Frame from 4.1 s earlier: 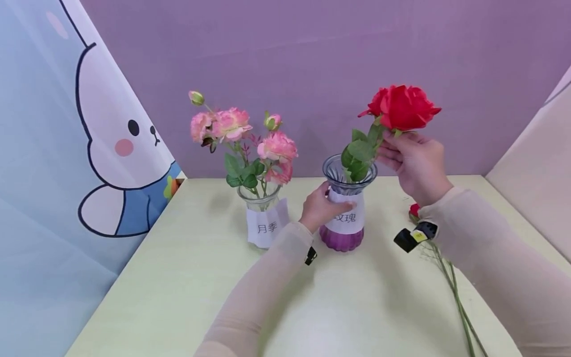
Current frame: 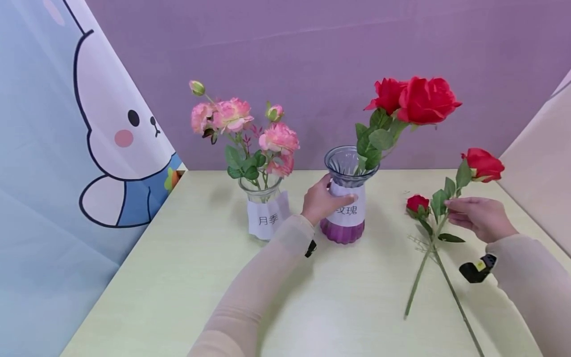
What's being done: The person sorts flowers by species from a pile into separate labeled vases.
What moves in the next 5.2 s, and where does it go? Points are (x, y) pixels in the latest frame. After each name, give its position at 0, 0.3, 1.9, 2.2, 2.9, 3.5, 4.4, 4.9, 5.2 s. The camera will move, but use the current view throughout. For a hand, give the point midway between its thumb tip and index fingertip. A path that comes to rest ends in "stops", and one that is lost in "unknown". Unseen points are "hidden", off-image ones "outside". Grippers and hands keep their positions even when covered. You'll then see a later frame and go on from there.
large red rose: (444, 218) (444, 211) hidden hidden (504, 131) (491, 115) (463, 111) (436, 111) (421, 116)

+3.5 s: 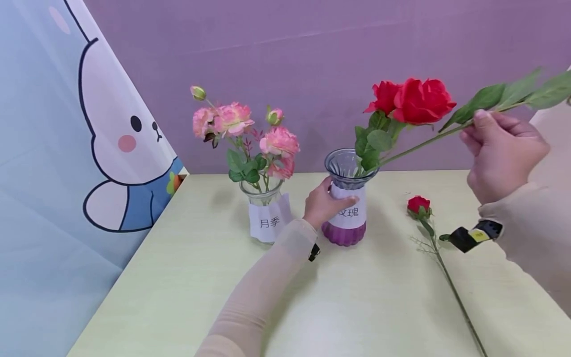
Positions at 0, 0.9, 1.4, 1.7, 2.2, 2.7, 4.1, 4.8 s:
large red rose: (486, 115) (459, 112) (433, 113) (418, 117) (414, 124) (413, 128) (418, 134) (418, 134)
left hand: (344, 187) (344, 187) (345, 187) (346, 188) (345, 189) (345, 189) (338, 167) (340, 168)
right hand: (479, 112) (413, 129) (389, 136) (377, 144) (377, 151) (376, 156) (441, 233) (427, 219)

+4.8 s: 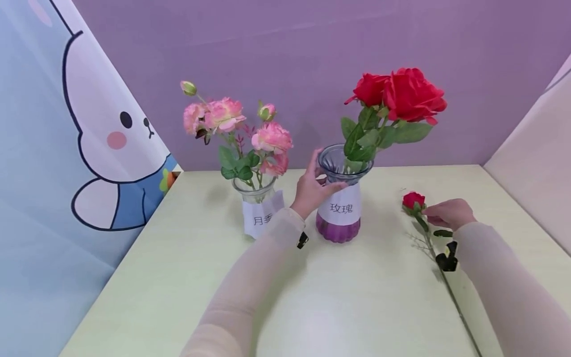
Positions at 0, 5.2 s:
small red rosebud stem: (437, 260) (481, 131)
right hand: (423, 215) (556, 102)

